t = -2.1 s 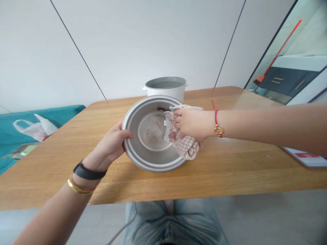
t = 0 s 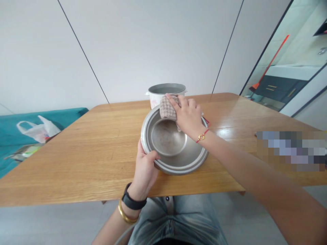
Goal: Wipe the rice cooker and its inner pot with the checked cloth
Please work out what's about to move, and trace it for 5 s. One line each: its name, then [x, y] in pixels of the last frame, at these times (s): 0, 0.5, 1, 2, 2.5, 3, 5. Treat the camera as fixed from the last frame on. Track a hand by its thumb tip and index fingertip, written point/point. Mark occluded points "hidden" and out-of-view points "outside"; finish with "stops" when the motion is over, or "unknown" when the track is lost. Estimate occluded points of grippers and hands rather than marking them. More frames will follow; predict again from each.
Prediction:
metal inner pot: [175, 138] [164, 126] [166, 122] [164, 126] [168, 117] [159, 126] [214, 101]
checked cloth: [170, 109] [184, 153] [208, 126] [199, 91] [203, 142] [181, 103] [173, 150]
left hand: [159, 156]/[151, 137] [160, 151]/[144, 140] [151, 143]/[149, 138] [143, 126]/[144, 133] [150, 122]/[153, 121] [137, 120]/[149, 116] unknown
right hand: [175, 113]/[169, 94] [184, 143]/[187, 142] [201, 123]/[204, 118] [190, 89]/[185, 90] [200, 137]/[194, 123] [168, 100]/[163, 92] [187, 124]/[193, 117]

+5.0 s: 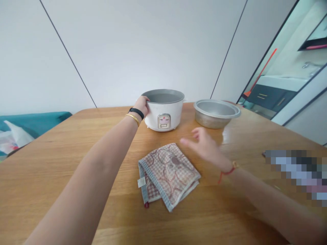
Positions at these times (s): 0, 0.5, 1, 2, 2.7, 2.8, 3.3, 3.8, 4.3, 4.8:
white rice cooker body: hidden [140, 116] [151, 130] [155, 132] [160, 132] [160, 132] [164, 139] [168, 133] [162, 131] [168, 137]
checked cloth: [169, 174] [174, 186] [177, 138] [175, 101] [145, 141] [139, 148] [155, 95] [167, 117] [167, 152] [155, 134]
right hand: [187, 142]/[194, 131] [176, 185]/[164, 177] [155, 146]/[157, 149] [160, 120]/[156, 121] unknown

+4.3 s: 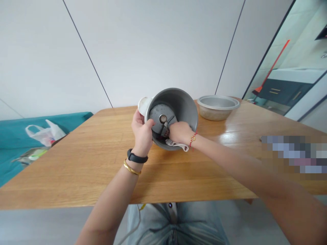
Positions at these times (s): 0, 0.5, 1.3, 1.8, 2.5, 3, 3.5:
white rice cooker body: [170, 118] [174, 122] [162, 113] [167, 118] [164, 122] [169, 118] [161, 113]
checked cloth: [174, 138] [164, 122] [204, 133] [191, 127] [187, 126] [190, 117] [179, 123]
left hand: [155, 123]/[150, 103] [159, 124]/[155, 106] [144, 118]/[139, 106] [150, 108]/[145, 105] [144, 119]/[146, 120] [159, 118]/[157, 112] [175, 117]/[169, 113]
right hand: [170, 134]/[173, 132] [161, 125]/[154, 121] [201, 129]/[192, 129] [194, 119]/[192, 118] [188, 133]/[186, 118] [191, 121]/[191, 107] [171, 130]/[179, 115]

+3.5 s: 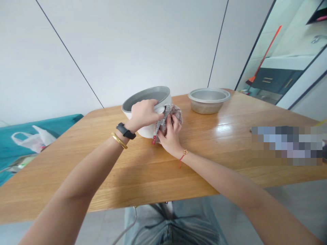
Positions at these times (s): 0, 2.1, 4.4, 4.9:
white rice cooker body: [147, 111] [153, 119] [152, 111] [152, 111]
checked cloth: [168, 120] [182, 93] [212, 140] [212, 140]
left hand: [163, 114]/[156, 111] [122, 103]/[130, 107] [123, 125]/[121, 122] [130, 127]/[129, 125]
right hand: [160, 128]/[167, 112] [185, 95]/[178, 96] unknown

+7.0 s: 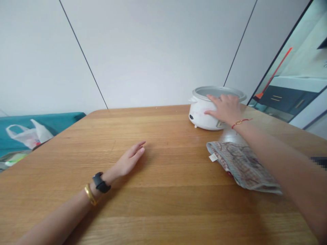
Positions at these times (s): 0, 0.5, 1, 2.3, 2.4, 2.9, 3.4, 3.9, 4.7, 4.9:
metal inner pot: [217, 93] [234, 89] stops
white rice cooker body: [213, 110] [226, 106] [229, 105] stops
checked cloth: [241, 166] [241, 166] [237, 159] [242, 136] stops
left hand: [145, 149]/[146, 142] [134, 149]/[138, 150] [136, 150]/[140, 150] [131, 144]/[131, 146] [130, 143]/[131, 144] [133, 145]/[133, 145] [136, 147]/[136, 147] [134, 146]/[134, 147] [137, 147]/[136, 148] [139, 145]/[137, 147]
right hand: [204, 111]/[208, 96] [219, 104]/[226, 92] [206, 154]/[211, 143] [200, 142]/[197, 137] [201, 141]/[200, 134] [199, 144]/[196, 139] [198, 145]/[195, 143] [197, 147]/[194, 146] stops

